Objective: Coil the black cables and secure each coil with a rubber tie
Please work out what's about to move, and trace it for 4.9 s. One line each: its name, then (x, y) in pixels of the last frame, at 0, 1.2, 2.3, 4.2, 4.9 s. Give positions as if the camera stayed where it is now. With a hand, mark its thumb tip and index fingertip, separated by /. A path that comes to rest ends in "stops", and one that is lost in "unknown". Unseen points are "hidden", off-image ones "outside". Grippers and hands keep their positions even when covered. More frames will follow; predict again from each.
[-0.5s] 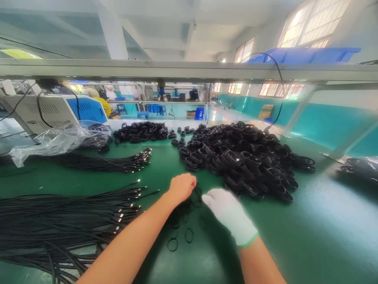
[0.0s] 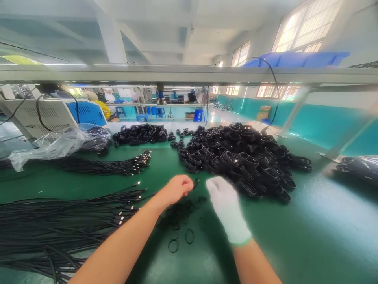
black cable: hidden hidden hidden (21, 266) (54, 200)
black rubber tie: (196, 184) (186, 199) (166, 184) hidden hidden
left hand: (191, 185)/(192, 189) (180, 199)/(180, 203) (163, 186)/(162, 192) outside (21, 205)/(35, 195)
right hand: (210, 181)/(208, 187) (193, 192)/(191, 197) (205, 185)/(205, 186) unknown

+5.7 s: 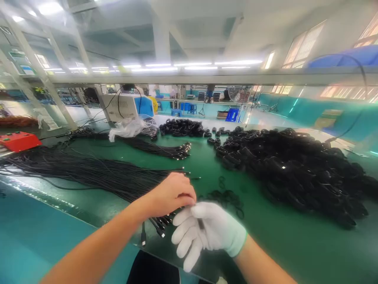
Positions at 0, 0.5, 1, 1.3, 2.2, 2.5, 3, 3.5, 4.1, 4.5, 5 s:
black cable: (198, 215) (209, 181) (208, 232) (204, 214) (204, 221) (215, 209) (201, 227) (206, 204) (200, 215) (211, 196) (194, 226)
left hand: (194, 202)/(193, 208) (192, 184)/(196, 187) (198, 234)/(195, 240) (197, 190)/(197, 193) (197, 196)/(198, 200) unknown
right hand: (193, 210)/(176, 224) (228, 188)/(213, 192) (221, 180)/(213, 184) (206, 211)/(184, 213) (209, 215)/(185, 211) (217, 194)/(208, 196) (201, 220)/(184, 221) (210, 187)/(199, 181) (201, 199)/(192, 193) (218, 179)/(210, 173) (191, 218)/(179, 217)

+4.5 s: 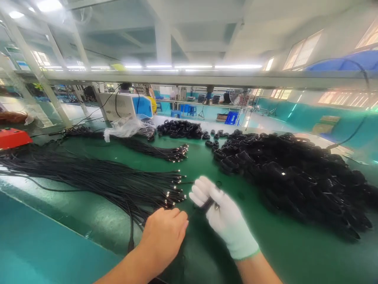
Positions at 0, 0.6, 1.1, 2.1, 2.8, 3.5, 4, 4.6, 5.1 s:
black cable: (207, 205) (186, 240) (188, 234) (188, 241) (179, 242) (188, 229) (187, 227) (188, 228) (221, 198)
left hand: (181, 220)/(181, 230) (184, 216)/(179, 217) (182, 217)/(187, 216) (179, 231)/(190, 229) (173, 226)/(189, 228) (181, 213)/(186, 211) (181, 216)/(185, 209) (179, 214)/(185, 207) (179, 196)/(180, 197)
right hand: (214, 187)/(206, 179) (182, 231)/(170, 229) (186, 233)/(174, 236) (182, 264)/outside unknown

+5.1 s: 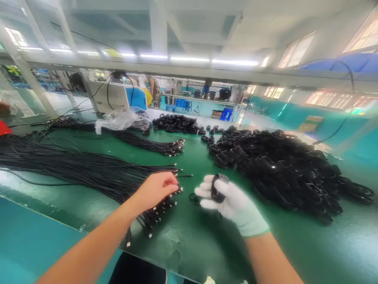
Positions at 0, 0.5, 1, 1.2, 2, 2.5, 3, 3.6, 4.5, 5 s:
black cable: (218, 189) (220, 191) (218, 192) (219, 207) (195, 203) (200, 201) (209, 201) (195, 204) (192, 200) (227, 177)
black rubber tie: hidden (192, 191) (200, 197) (204, 217) (192, 210) (194, 207) (203, 200) (195, 203) (192, 201) (225, 176)
left hand: (177, 188)/(178, 189) (192, 194)/(192, 195) (195, 197)/(191, 201) (192, 212)/(190, 213) (191, 223)/(200, 196) (185, 206)/(189, 215) (196, 189)/(197, 185) (196, 193)/(199, 188) (184, 190)/(196, 188) (169, 180)/(168, 173)
right hand: (214, 184)/(206, 182) (214, 184)/(212, 181) (216, 195)/(205, 192) (221, 221)/(208, 213) (188, 222)/(184, 197) (190, 215)/(190, 197) (206, 214)/(197, 192) (201, 185)/(186, 195) (189, 213)/(182, 194) (231, 179)/(221, 172)

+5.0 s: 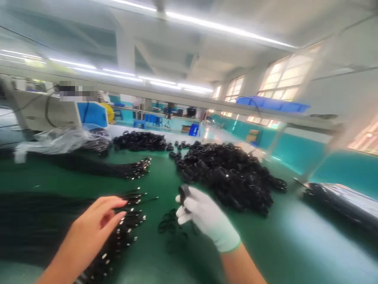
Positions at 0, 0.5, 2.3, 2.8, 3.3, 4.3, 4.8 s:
black cable: (185, 197) (214, 171) hidden hidden hidden hidden hidden
black cable: hidden hidden (106, 234) (66, 208) (124, 210) (177, 192) (166, 236)
black rubber tie: (184, 197) (214, 171) hidden hidden hidden hidden hidden
left hand: (124, 214)/(125, 205) (123, 221)/(128, 217) (99, 240)/(105, 236) (52, 211)/(55, 208) (106, 200)/(113, 198) (143, 206)/(144, 212) (153, 219)/(155, 223)
right hand: (188, 199)/(181, 192) (220, 164)/(207, 166) (164, 209)/(169, 195) unknown

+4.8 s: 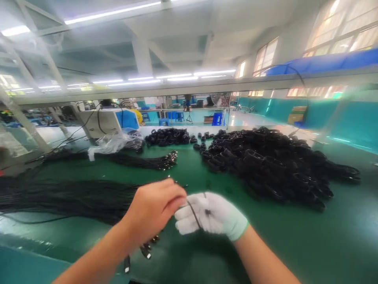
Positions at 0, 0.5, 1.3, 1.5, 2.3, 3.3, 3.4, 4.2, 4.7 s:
black cable: (195, 215) (205, 206) (195, 219) (197, 212) (193, 215) (182, 233) (188, 218) (169, 251) (175, 256)
left hand: (181, 200)/(184, 203) (180, 204)/(184, 210) (170, 203)/(173, 210) (170, 221)/(172, 227) (167, 215)/(170, 221) (167, 221)/(170, 232) (164, 225)/(169, 232) (168, 235)/(163, 230) (168, 235)/(167, 233)
right hand: (199, 199)/(182, 203) (206, 185)/(204, 190) (198, 201)/(179, 197) (197, 193)/(186, 192) (193, 198)/(182, 194) (179, 217)/(170, 214) (185, 202)/(176, 198) (164, 237)/(159, 238) (170, 241)/(160, 253)

